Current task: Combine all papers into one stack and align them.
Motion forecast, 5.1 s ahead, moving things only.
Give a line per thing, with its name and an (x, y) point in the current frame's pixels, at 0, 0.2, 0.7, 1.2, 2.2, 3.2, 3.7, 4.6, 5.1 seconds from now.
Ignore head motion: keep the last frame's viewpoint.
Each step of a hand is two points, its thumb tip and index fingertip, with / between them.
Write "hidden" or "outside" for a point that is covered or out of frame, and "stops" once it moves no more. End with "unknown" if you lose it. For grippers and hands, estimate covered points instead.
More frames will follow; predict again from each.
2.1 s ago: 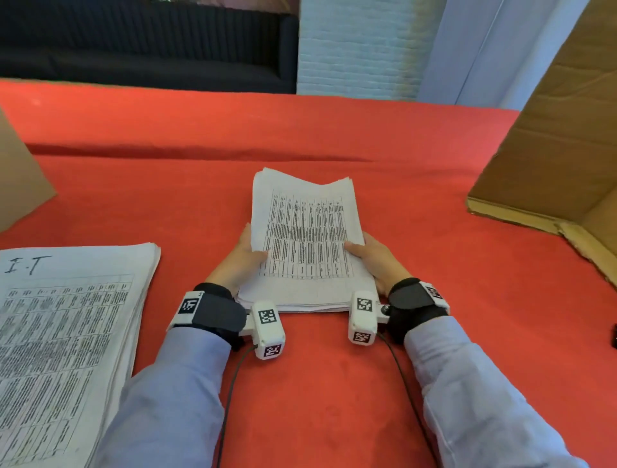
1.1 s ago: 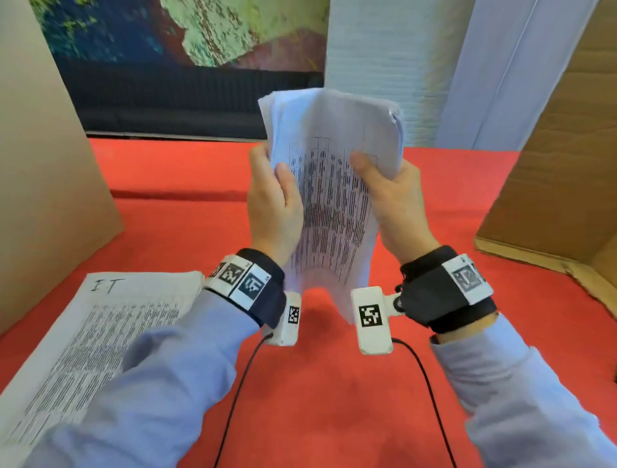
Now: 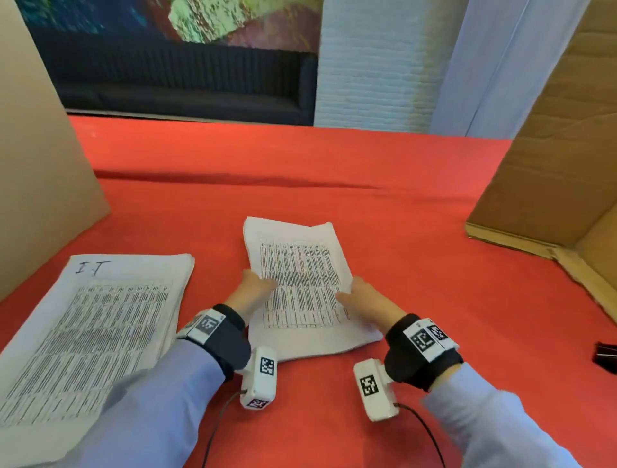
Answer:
stack of printed papers: (303, 285) (303, 283) (310, 216) (184, 265) (225, 279) (318, 209) (313, 218) (305, 219) (300, 228)
left hand: (271, 280)/(259, 276) (262, 281)/(269, 277) (284, 226)/(279, 218) (136, 259)/(140, 250) (163, 279)/(172, 279) (262, 147)/(250, 149) (281, 203)/(276, 175) (253, 184)/(254, 168) (224, 226)/(221, 217)
right hand: (340, 290)/(349, 286) (332, 295)/(338, 293) (332, 247)/(330, 228) (222, 242)/(220, 238) (265, 280)/(272, 263) (353, 183)/(360, 177) (353, 169)/(415, 121) (361, 158)/(421, 100) (364, 245)/(354, 234)

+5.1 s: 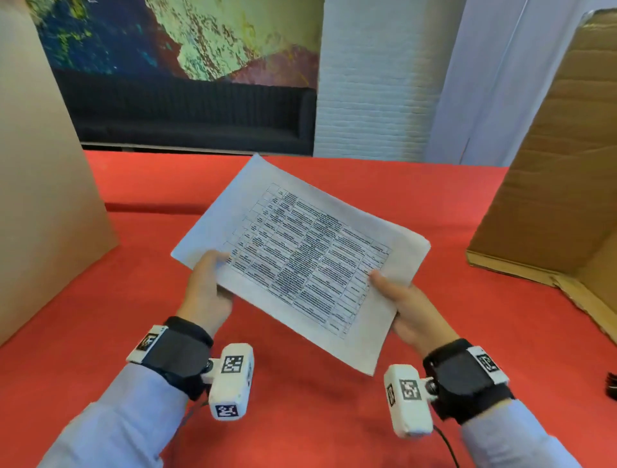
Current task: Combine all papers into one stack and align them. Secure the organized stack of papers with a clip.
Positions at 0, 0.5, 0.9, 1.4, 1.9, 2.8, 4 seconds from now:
stack of printed papers: (307, 261) (330, 248) (330, 270) (331, 288) (328, 306) (329, 357) (325, 375)
black binder clip: (611, 386) (611, 386) (611, 386) (611, 386) (611, 386) (611, 386) (325, 273)
left hand: (232, 260)/(230, 251) (223, 252)/(226, 229) (235, 258)/(231, 250) (253, 257)/(255, 268) (291, 291)/(294, 280) (286, 327)/(284, 312) (291, 321)/(291, 305)
right hand: (369, 277)/(359, 266) (403, 254)/(397, 227) (403, 254)/(397, 237) (395, 282)/(389, 274) (367, 333)/(364, 322) (457, 314)/(480, 313) (337, 270)/(333, 267)

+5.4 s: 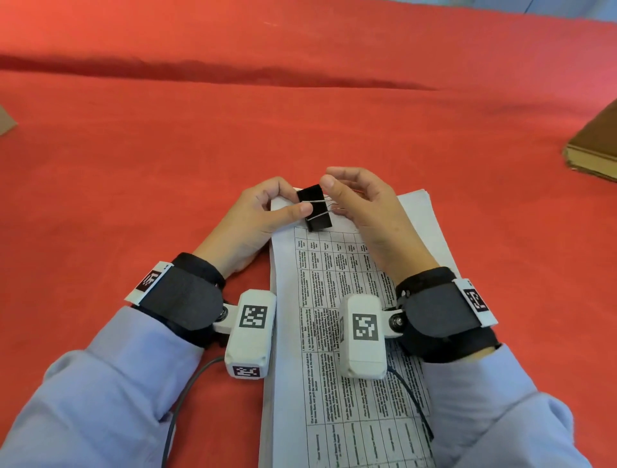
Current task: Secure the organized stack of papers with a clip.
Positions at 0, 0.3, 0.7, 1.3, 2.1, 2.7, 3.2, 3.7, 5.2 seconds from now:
stack of printed papers: (347, 343) (345, 346) (356, 348) (355, 347) (349, 342) (345, 334) (381, 343) (390, 366) (357, 313)
black binder clip: (314, 207) (319, 216) (326, 227) (328, 245) (322, 249) (339, 225) (521, 156) hidden hidden
left hand: (312, 207)/(298, 208) (317, 214)/(307, 213) (315, 214)/(305, 218) (315, 219)/(303, 222) (311, 222)/(302, 222) (306, 227)/(315, 221) (319, 194)/(319, 170) (339, 146)/(352, 106) (251, 112)/(228, 71)
right hand: (324, 181)/(325, 173) (330, 169)/(330, 200) (333, 163)/(339, 208) (340, 160)/(348, 210) (342, 180)/(340, 202) (369, 182)/(350, 204) (439, 31)/(452, 104) outside (488, 131)/(495, 101)

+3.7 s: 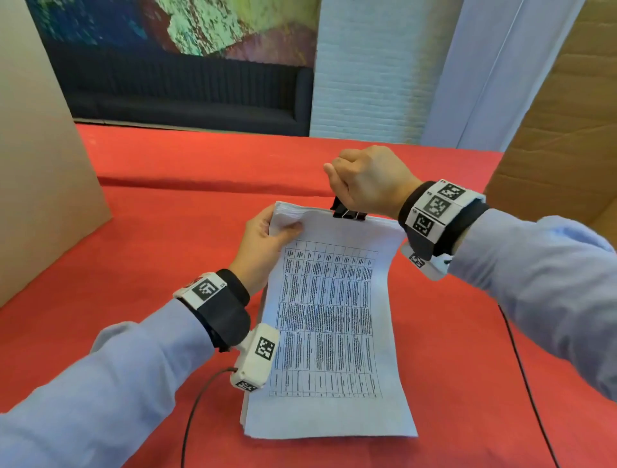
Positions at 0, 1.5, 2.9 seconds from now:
stack of printed papers: (326, 318) (314, 302) (311, 307)
black binder clip: (348, 209) (308, 201) (307, 247)
left hand: (302, 226)/(304, 213) (269, 214)/(262, 201) (262, 295)/(274, 287)
right hand: (328, 156)/(346, 180) (356, 221)/(376, 209) (340, 260)/(348, 279)

